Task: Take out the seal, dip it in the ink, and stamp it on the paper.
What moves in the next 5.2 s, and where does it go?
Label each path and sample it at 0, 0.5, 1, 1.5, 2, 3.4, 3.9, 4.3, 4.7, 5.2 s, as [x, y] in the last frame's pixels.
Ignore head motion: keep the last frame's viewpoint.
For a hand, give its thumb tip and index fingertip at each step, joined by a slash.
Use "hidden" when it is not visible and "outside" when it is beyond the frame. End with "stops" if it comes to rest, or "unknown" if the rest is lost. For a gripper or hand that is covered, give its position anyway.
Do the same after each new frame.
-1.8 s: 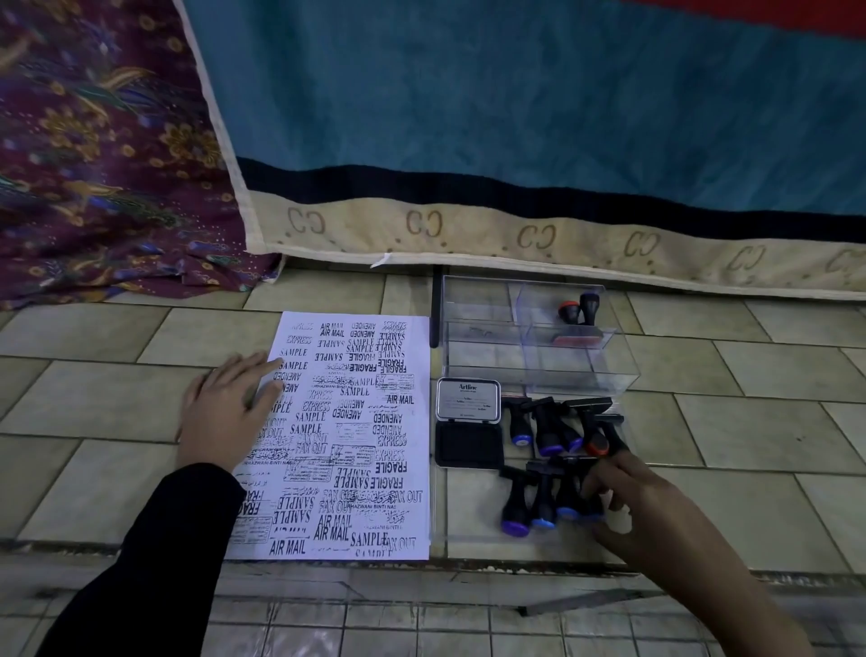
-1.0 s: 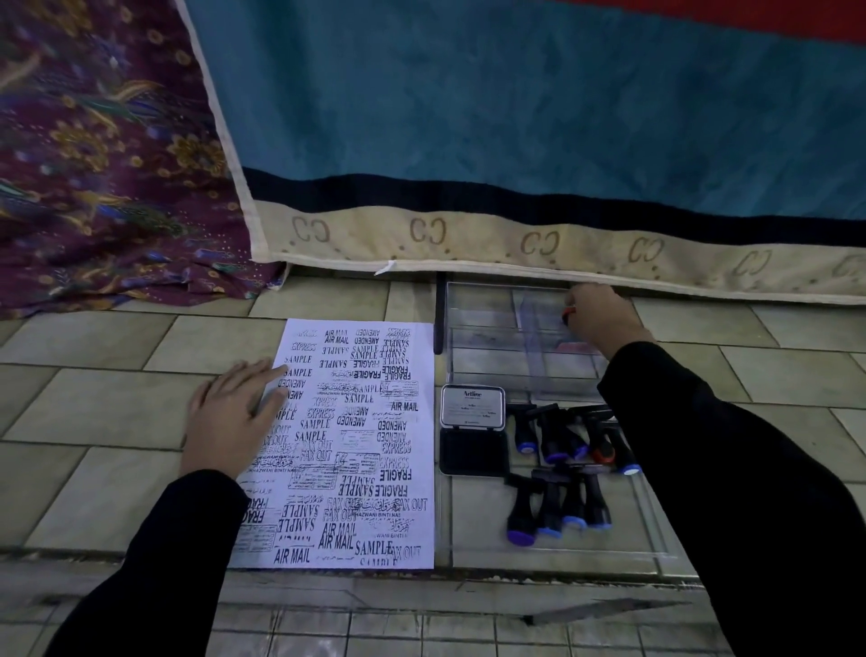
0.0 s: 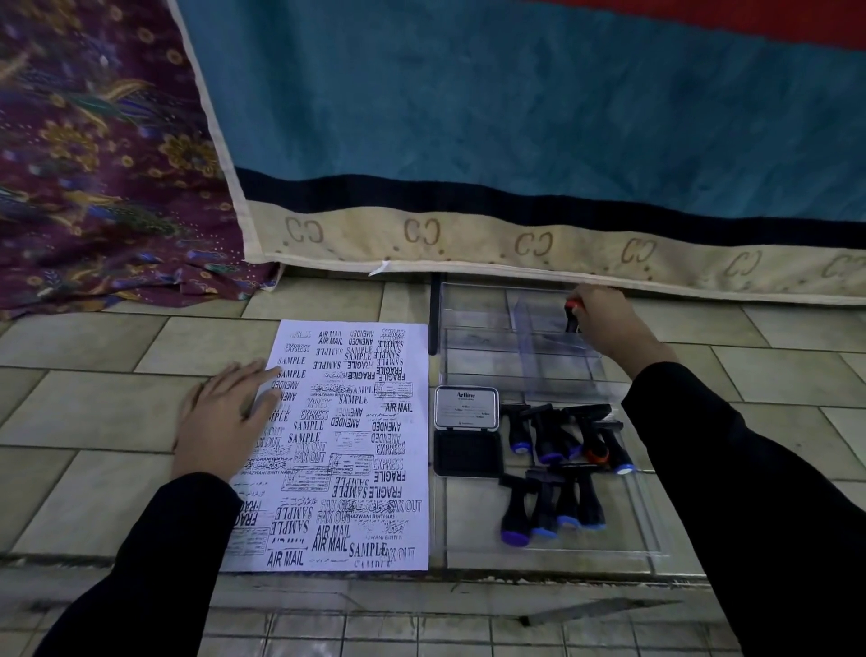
black stamp with red cap: [572, 316] [563, 297] [486, 390] [474, 437] [472, 438] [467, 434] [413, 424] [407, 427] [407, 427] [481, 397]
right hand: [579, 305]/[573, 305] [579, 281]/[571, 269] [491, 395]/[480, 364] [465, 445]/[459, 409] [461, 448]/[458, 415] [462, 439]/[463, 405] [402, 423]/[409, 400] [390, 427]/[398, 398] [389, 427]/[397, 401] [487, 403]/[476, 376]

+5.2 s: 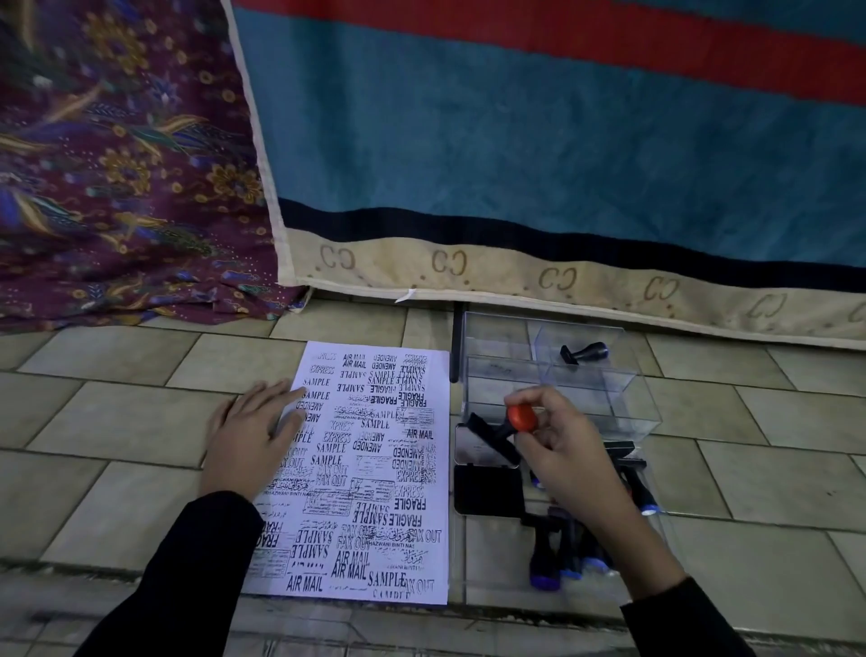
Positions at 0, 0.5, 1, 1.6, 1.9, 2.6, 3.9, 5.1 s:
black stamp with red cap: [506, 429] [495, 470] [496, 475] [498, 475] [499, 476] [418, 386] [465, 340] [602, 515]
right hand: [511, 435]/[502, 407] [473, 475]/[483, 453] [477, 484]/[487, 462] [479, 480]/[488, 467] [480, 483]/[490, 470] [412, 383]/[408, 361] [456, 353]/[467, 324] [588, 528]/[588, 501]

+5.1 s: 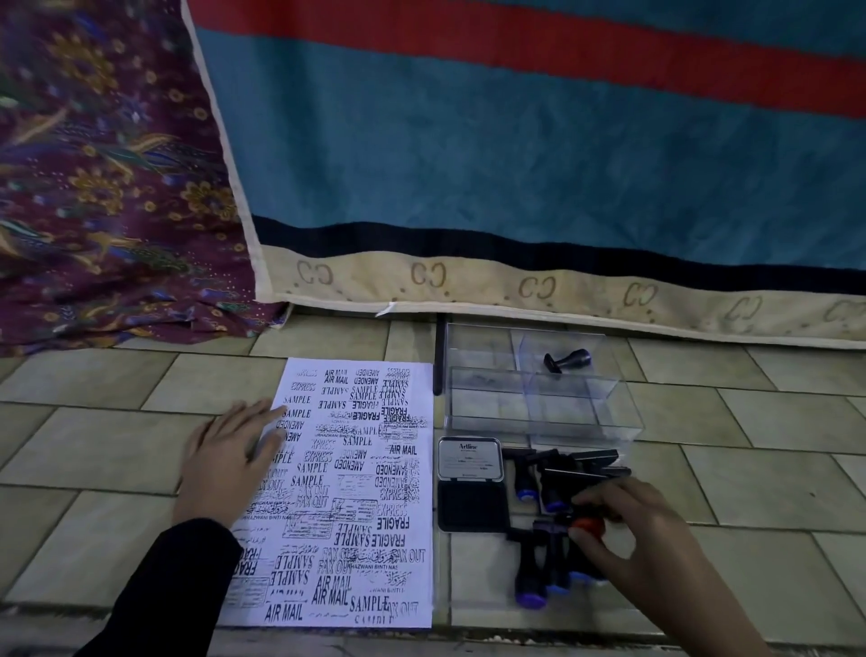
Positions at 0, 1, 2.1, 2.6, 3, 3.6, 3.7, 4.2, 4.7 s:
small black stamp with purple cap: [568, 360] hidden [562, 362] [560, 349] [524, 392] [475, 481] [471, 489] [472, 478] [409, 375]
right hand: [572, 541]/[572, 514] [559, 353]/[541, 347] [576, 355]/[566, 344] [569, 359]/[575, 343] [533, 407]/[522, 381] [460, 491]/[461, 465] [457, 502]/[459, 481] [458, 482]/[460, 465] [407, 364]/[404, 343]

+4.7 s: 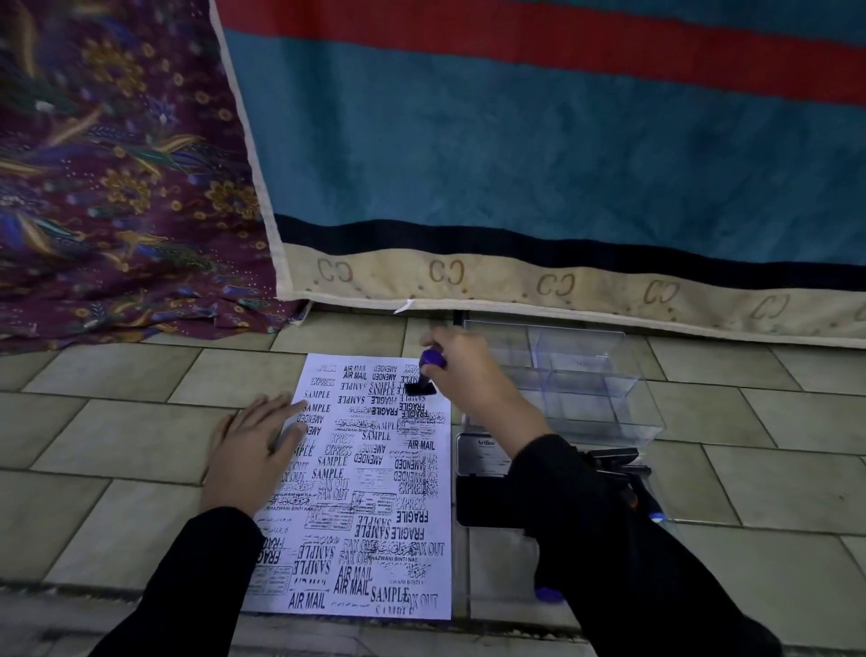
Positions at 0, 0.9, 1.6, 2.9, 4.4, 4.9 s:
small black stamp with purple cap: [428, 371] [428, 380] [495, 363] [491, 475] [433, 372] [434, 378]
right hand: [425, 360]/[423, 339] [432, 368]/[431, 368] [489, 353]/[496, 340] [472, 483]/[480, 467] [428, 370]/[428, 361] [429, 378]/[429, 366]

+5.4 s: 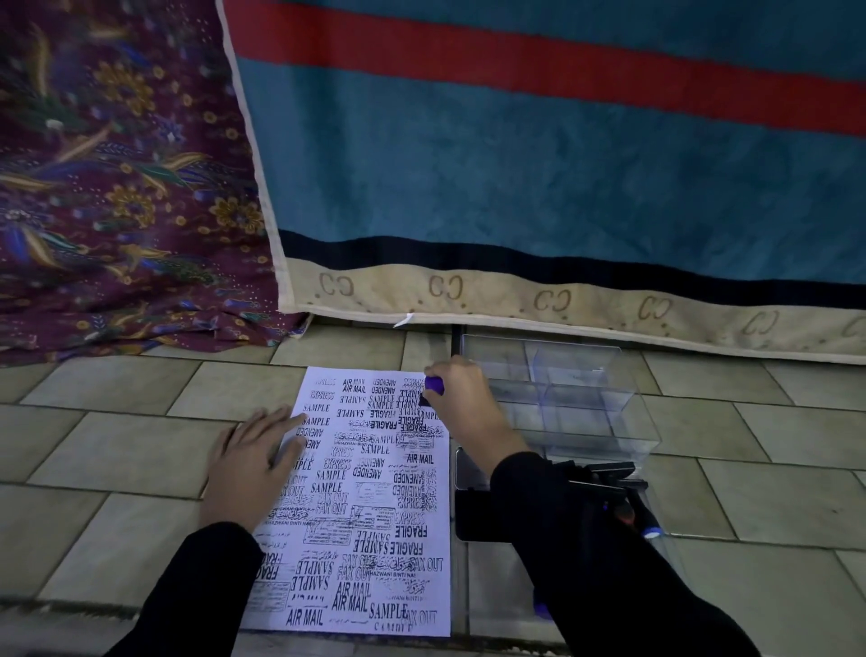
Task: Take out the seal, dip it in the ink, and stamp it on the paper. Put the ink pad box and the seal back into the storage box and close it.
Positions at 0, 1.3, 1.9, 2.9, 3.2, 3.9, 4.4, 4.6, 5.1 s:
small black stamp with purple cap: [432, 389] [653, 575] hidden hidden hidden hidden hidden hidden hidden
Artline ink pad with hinged lid: [474, 497] [474, 497] [474, 497] [487, 495] [489, 500] [491, 511] [487, 506] [486, 504] [508, 392]
left hand: [300, 439]/[305, 417] [302, 442]/[305, 419] [297, 435]/[303, 422] [505, 561]/[462, 452] [498, 547]/[454, 447] [490, 544]/[473, 477] [488, 537]/[467, 463] [458, 480]/[451, 447] [442, 481]/[451, 478]
right hand: [432, 384]/[429, 375] [648, 582]/[648, 563] [597, 506]/[594, 490] [532, 503]/[524, 478] [539, 506]/[524, 472] [522, 573]/[519, 537] [485, 523]/[478, 476] [492, 521]/[482, 479] [508, 410]/[504, 374]

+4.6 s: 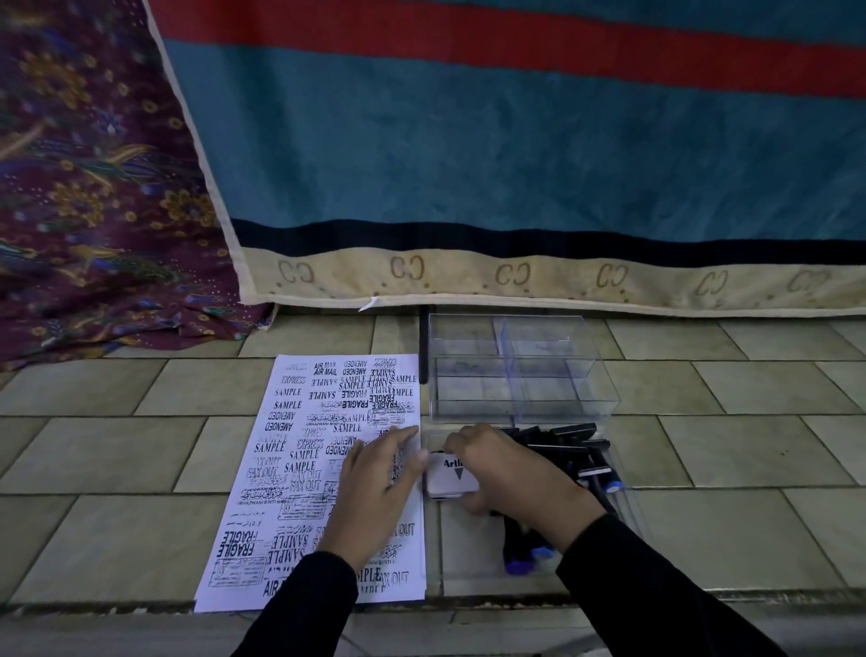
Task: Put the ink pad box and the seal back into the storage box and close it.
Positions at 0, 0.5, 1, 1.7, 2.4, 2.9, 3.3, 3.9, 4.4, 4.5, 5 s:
black stamp with red cap: [566, 495] [566, 495] [566, 495] [566, 495] [565, 496] [564, 497] [578, 387] [485, 331] [478, 341] [476, 340] [483, 346]
Artline ink pad with hinged lid: [456, 474] [473, 366] [466, 384] [464, 393] stops
wide black stamp with purple cap: [517, 549] [517, 549] [517, 549] [517, 549] [517, 549] [514, 549] [470, 389] [443, 328] hidden hidden hidden
left hand: [424, 452]/[420, 423] [411, 455]/[423, 453] [410, 459]/[423, 454] [420, 459]/[430, 448] [530, 581]/[527, 522] [532, 581]/[528, 535] [463, 406]/[459, 376] [446, 318]/[445, 315] [438, 330]/[434, 322] [438, 336]/[432, 328] [466, 361]/[471, 349]
right hand: [463, 489]/[451, 451] [474, 383]/[469, 349] [469, 398]/[462, 374] [469, 412]/[471, 394] [535, 487]/[564, 454] [542, 505]/[560, 468] [558, 397]/[583, 373] [479, 321]/[487, 309] [490, 338]/[487, 330] [488, 338]/[484, 329] [515, 344]/[510, 335]

